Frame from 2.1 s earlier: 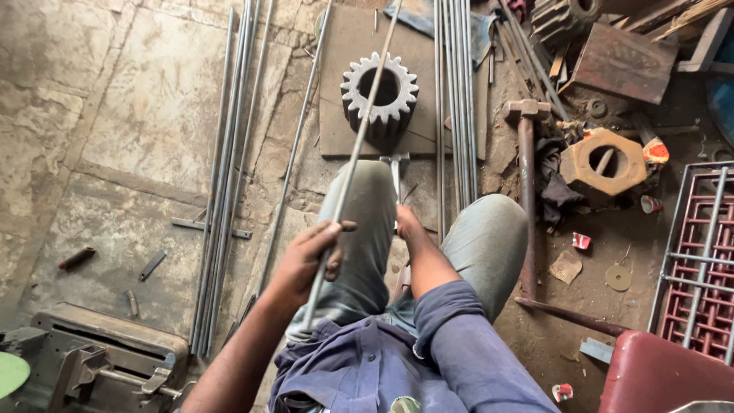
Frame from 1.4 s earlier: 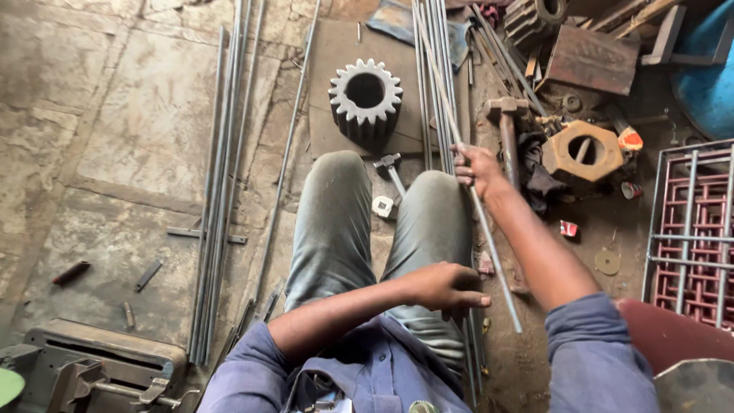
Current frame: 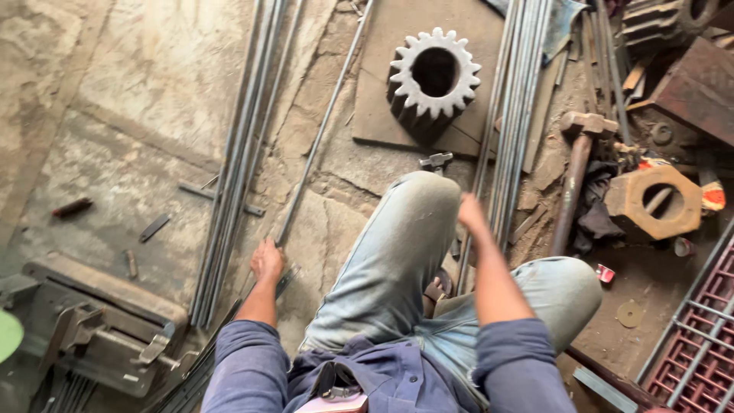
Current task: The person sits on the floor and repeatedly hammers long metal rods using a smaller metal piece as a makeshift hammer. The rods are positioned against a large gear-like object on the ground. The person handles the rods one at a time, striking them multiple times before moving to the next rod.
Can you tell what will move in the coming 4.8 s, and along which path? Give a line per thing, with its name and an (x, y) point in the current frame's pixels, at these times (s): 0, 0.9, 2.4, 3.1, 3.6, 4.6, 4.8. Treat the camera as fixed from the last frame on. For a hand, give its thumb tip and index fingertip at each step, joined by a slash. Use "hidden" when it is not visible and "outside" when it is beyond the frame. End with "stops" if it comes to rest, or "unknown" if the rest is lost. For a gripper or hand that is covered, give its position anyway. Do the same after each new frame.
small metal-handled hammer: (437, 166) (437, 166) (446, 180) (449, 173) (465, 156) (509, 110) (548, 89)
long steel rod: (326, 120) (363, 110) (364, 127) stops
long steel rod: hidden hidden (310, 110) (422, 133) (606, 204) (406, 117) (402, 137)
left hand: (283, 244)/(272, 239) (340, 199)/(334, 208) (283, 273)/(283, 279) (368, 246)/(376, 237) (592, 225)/(613, 223) (337, 226)/(339, 226) (320, 254)/(318, 250)
right hand: (443, 199)/(452, 193) (452, 211)/(449, 211) (467, 206)/(469, 199) (464, 206)/(463, 197) (467, 191)/(480, 170) (503, 167)/(487, 171) (514, 145)/(497, 137)

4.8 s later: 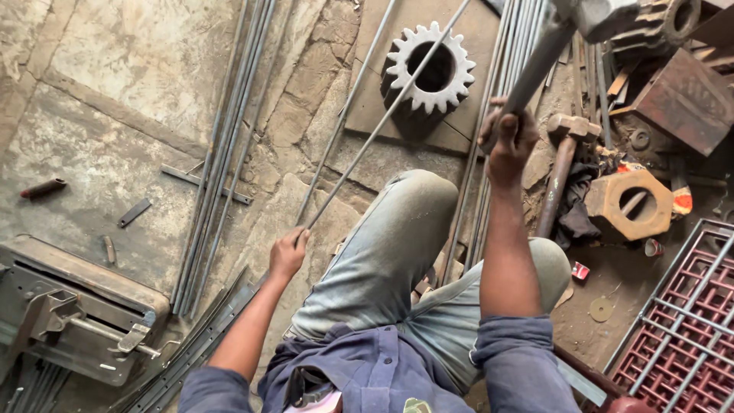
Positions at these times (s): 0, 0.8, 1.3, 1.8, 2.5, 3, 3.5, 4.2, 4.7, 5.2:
small metal-handled hammer: (539, 63) (447, 83) (452, 113) (456, 115) (466, 116) (476, 49) (497, 41) (450, 119) (445, 142) (465, 99)
long steel rod: (390, 111) (370, 140) (379, 138) (604, 176) (392, 118) (398, 80) (383, 116) (323, 153) (393, 116) (376, 88)
left hand: (306, 231)/(304, 227) (266, 299)/(262, 292) (323, 248)/(325, 252) (590, 241)/(595, 254) (371, 156)/(375, 164) (341, 171)/(342, 178) (305, 243)/(308, 251) (298, 183)/(286, 197) (413, 98)/(401, 104) (308, 192)/(305, 185)
right hand: (505, 118)/(487, 111) (459, 117)/(458, 123) (455, 148)/(459, 160) (463, 153)/(461, 166) (468, 148)/(461, 169) (471, 96)/(460, 97) (488, 83)/(472, 92) (455, 154)/(452, 172) (446, 165)/(443, 177) (465, 141)/(453, 157)

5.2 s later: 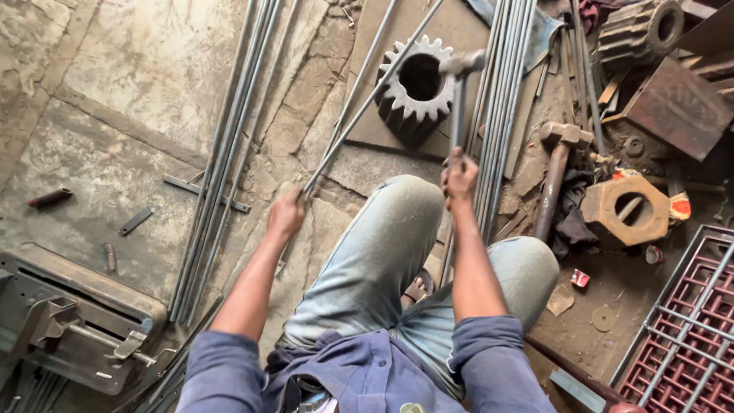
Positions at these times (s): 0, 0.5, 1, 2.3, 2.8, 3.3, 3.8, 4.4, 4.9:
small metal-handled hammer: (459, 109) (440, 81) (457, 75) (442, 165) (438, 163) (435, 175) (433, 192) (451, 160) (546, 89)
long steel rod: (373, 98) (365, 131) (342, 173) (413, 70) (436, 54) (587, 13) (603, 10) (472, 41) (433, 63)
left hand: (305, 197)/(302, 190) (281, 250)/(280, 234) (246, 303)/(249, 285) (346, 184)/(345, 167) (381, 148)/(383, 158) (575, 27)/(572, 61) (593, 33)/(606, 57) (432, 110)/(438, 128) (380, 146)/(379, 161)
right hand: (458, 149)/(447, 164) (451, 117)/(446, 126) (462, 115)/(459, 127) (439, 185)/(441, 194) (433, 183)/(440, 189) (431, 185)/(435, 194) (429, 192)/(433, 200) (450, 178)/(439, 193) (506, 144)/(492, 134)

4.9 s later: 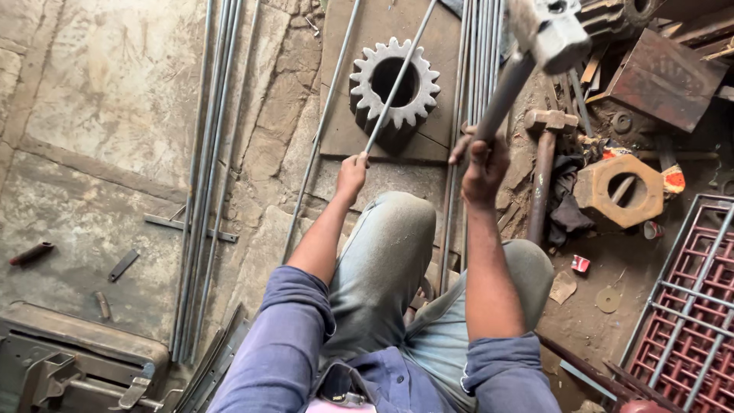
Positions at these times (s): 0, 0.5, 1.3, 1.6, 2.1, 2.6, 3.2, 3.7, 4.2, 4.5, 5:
small metal-handled hammer: (510, 86) (461, 56) (420, 140) (425, 168) (421, 124) (418, 151) (423, 125) (412, 109) (425, 131) (441, 157) (440, 184)
long steel rod: (404, 67) (397, 78) (420, 66) (506, 29) outside outside (408, 14) (410, 7) (409, 28) (423, 30) (400, 61)
left hand: (363, 155)/(365, 169) (348, 177)/(350, 192) (389, 144)/(395, 158) (503, 38)/(510, 66) outside/(574, 23) (428, 79)/(438, 93) (337, 166)/(339, 182) (331, 176)/(333, 190) (328, 189)/(320, 189) (319, 201)/(310, 185) (311, 212)/(305, 205)
right hand: (478, 146)/(465, 135) (455, 111)/(443, 117) (426, 171)/(428, 184) (423, 170)/(422, 180) (421, 171)/(421, 178) (419, 169)/(419, 182) (426, 161)/(420, 179) (411, 141)/(419, 150) (420, 141)/(412, 160) (412, 181)/(419, 187) (414, 188)/(423, 197)

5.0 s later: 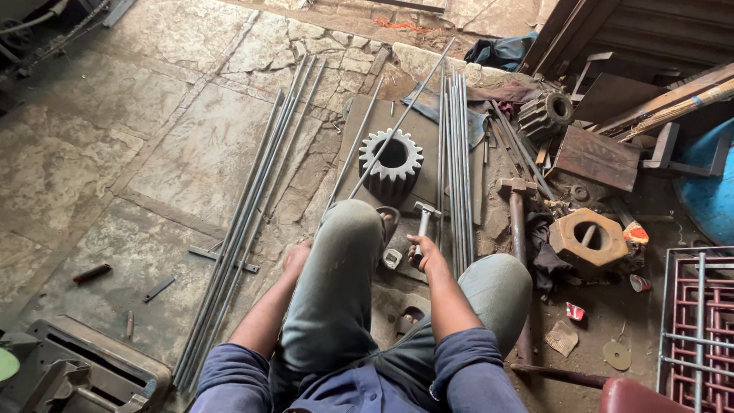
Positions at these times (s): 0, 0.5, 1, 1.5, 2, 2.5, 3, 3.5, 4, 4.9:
small metal-handled hammer: (423, 227) (416, 236) (418, 232) (417, 224) (417, 224) (416, 226) (416, 229) (417, 226) (426, 148) (412, 215)
long steel rod: (388, 140) (392, 133) (394, 130) (420, 87) (431, 79) (439, 76) (432, 94) (394, 157) (392, 179) (411, 117)
left hand: (321, 244)/(317, 244) (330, 239)/(326, 240) (348, 215)/(356, 224) (409, 136)/(422, 140) (428, 92)/(446, 95) (435, 81)/(449, 89) (425, 106)/(442, 113) (360, 232)/(361, 245) (351, 258)/(352, 272) (401, 140)/(416, 146)
right hand: (403, 231)/(411, 239) (402, 240)/(402, 246) (416, 239)/(414, 237) (418, 226)/(425, 225) (419, 228)/(423, 229) (419, 230)/(421, 231) (417, 235)/(420, 236) (413, 239)/(411, 243) (416, 174)/(421, 167) (410, 219)/(416, 225)

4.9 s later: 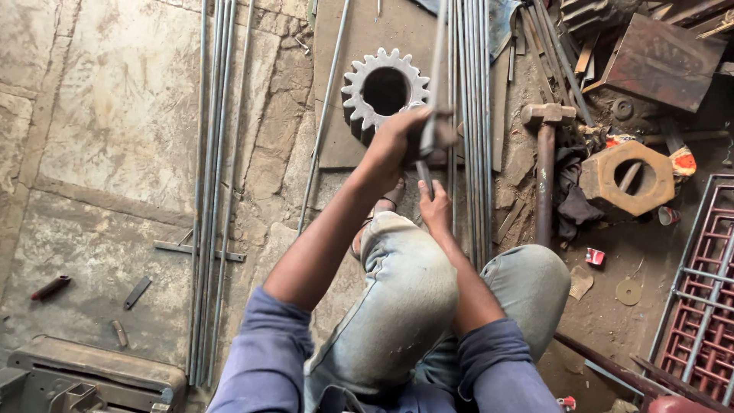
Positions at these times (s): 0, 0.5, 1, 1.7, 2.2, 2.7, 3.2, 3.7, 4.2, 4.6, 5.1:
small metal-handled hammer: (423, 172) (410, 136) (411, 138) (433, 138) (437, 89) (419, 134) (423, 138) (417, 143) (424, 140) (428, 139) (447, 92)
long steel rod: (438, 63) (530, 16) (533, 18) (395, 87) (396, 113) (367, 107) (397, 164) (518, 190) (520, 157) (374, 114) (358, 132)
left hand: (423, 113)/(445, 114) (514, 20)/(548, 21) (512, 5)/(541, 24) (368, 179)/(372, 194) (359, 219)/(364, 232) (319, 269)/(326, 278) (365, 295)/(379, 305) (533, 250)/(549, 281) (519, 200)/(548, 229) (365, 169)/(371, 179) (316, 273)/(322, 281)
right hand: (421, 182)/(427, 183) (414, 191)/(421, 189) (414, 195)/(420, 192) (435, 171)/(427, 190) (439, 132)/(439, 140) (431, 168)/(438, 175) (430, 167)/(436, 176) (457, 179)/(462, 190) (445, 176)/(450, 188) (438, 170)/(443, 183) (453, 142)/(442, 151)

